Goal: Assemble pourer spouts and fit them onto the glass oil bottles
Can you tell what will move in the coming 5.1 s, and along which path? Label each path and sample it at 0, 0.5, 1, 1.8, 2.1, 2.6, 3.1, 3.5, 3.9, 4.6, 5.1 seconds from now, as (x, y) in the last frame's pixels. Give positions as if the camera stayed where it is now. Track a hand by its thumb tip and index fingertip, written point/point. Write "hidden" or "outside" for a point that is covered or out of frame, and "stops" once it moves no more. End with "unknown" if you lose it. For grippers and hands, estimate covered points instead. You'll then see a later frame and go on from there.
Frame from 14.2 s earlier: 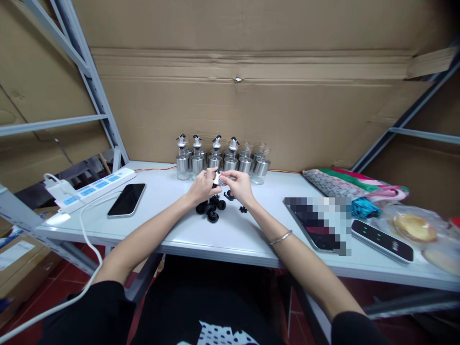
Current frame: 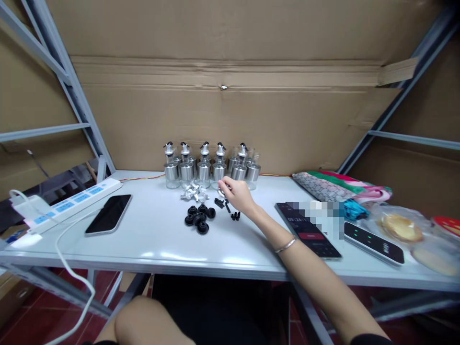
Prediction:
silver pourer spout body: (221, 189) (220, 191) (223, 189) (221, 199) (213, 194) (199, 183) (207, 186) (209, 187) (210, 187) (211, 189) (211, 191)
small black spout cap: hidden hidden hidden hidden hidden hidden hidden (224, 208) (224, 217) (223, 199) (222, 185)
right hand: (219, 182)/(222, 191) (218, 183)/(219, 190) (221, 181)/(220, 183) (215, 184)/(222, 190) (228, 198)/(233, 202) (231, 215)/(231, 216) (224, 220)/(223, 219) (225, 212)/(225, 212) (227, 219)/(227, 218) (217, 234)/(214, 231) (223, 189)/(225, 184)

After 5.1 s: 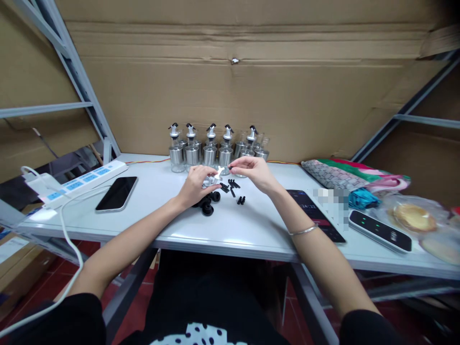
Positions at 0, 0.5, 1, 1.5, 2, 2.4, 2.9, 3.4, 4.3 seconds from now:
silver pourer spout body: (218, 173) (220, 177) (219, 175) (221, 176) (224, 193) (229, 182) (233, 174) (233, 168) (226, 170)
round black stopper: hidden hidden hidden hidden hidden (217, 186) (220, 182) (223, 178) (221, 176)
left hand: (221, 186)/(217, 175) (222, 189)/(217, 179) (222, 188)/(217, 176) (222, 188)/(218, 173) (213, 176)/(215, 169) (214, 181)/(214, 182) (214, 181)/(217, 180) (217, 182)/(215, 183) (216, 184)/(221, 169)
right hand: (230, 171)/(232, 167) (226, 174)/(228, 166) (226, 166)/(218, 170) (226, 166)/(220, 172) (218, 179)/(216, 186) (226, 170)/(225, 178) (234, 160)/(231, 170) (237, 155)/(233, 164) (229, 162)/(228, 167)

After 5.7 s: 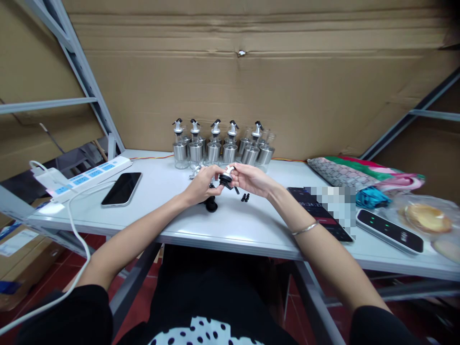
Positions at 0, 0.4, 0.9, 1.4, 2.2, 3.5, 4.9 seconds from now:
silver pourer spout body: (229, 172) (225, 175) (221, 180) (221, 182) (221, 185) (211, 170) (214, 177)
round black stopper: (225, 178) (221, 173) (221, 172) (221, 175) (221, 179) (209, 176) (212, 182)
small black spout lever: hidden hidden hidden hidden hidden (234, 179) (223, 176)
left hand: (218, 184)/(224, 175) (221, 177)/(226, 167) (220, 176)/(217, 173) (218, 181)/(216, 180) (216, 184)/(211, 186) (217, 174)/(216, 171) (224, 180)/(223, 170)
right hand: (230, 164)/(229, 168) (226, 172)/(228, 169) (224, 179)/(222, 171) (226, 182)/(223, 173) (226, 185)/(225, 179) (237, 181)/(235, 183) (222, 177)/(226, 176)

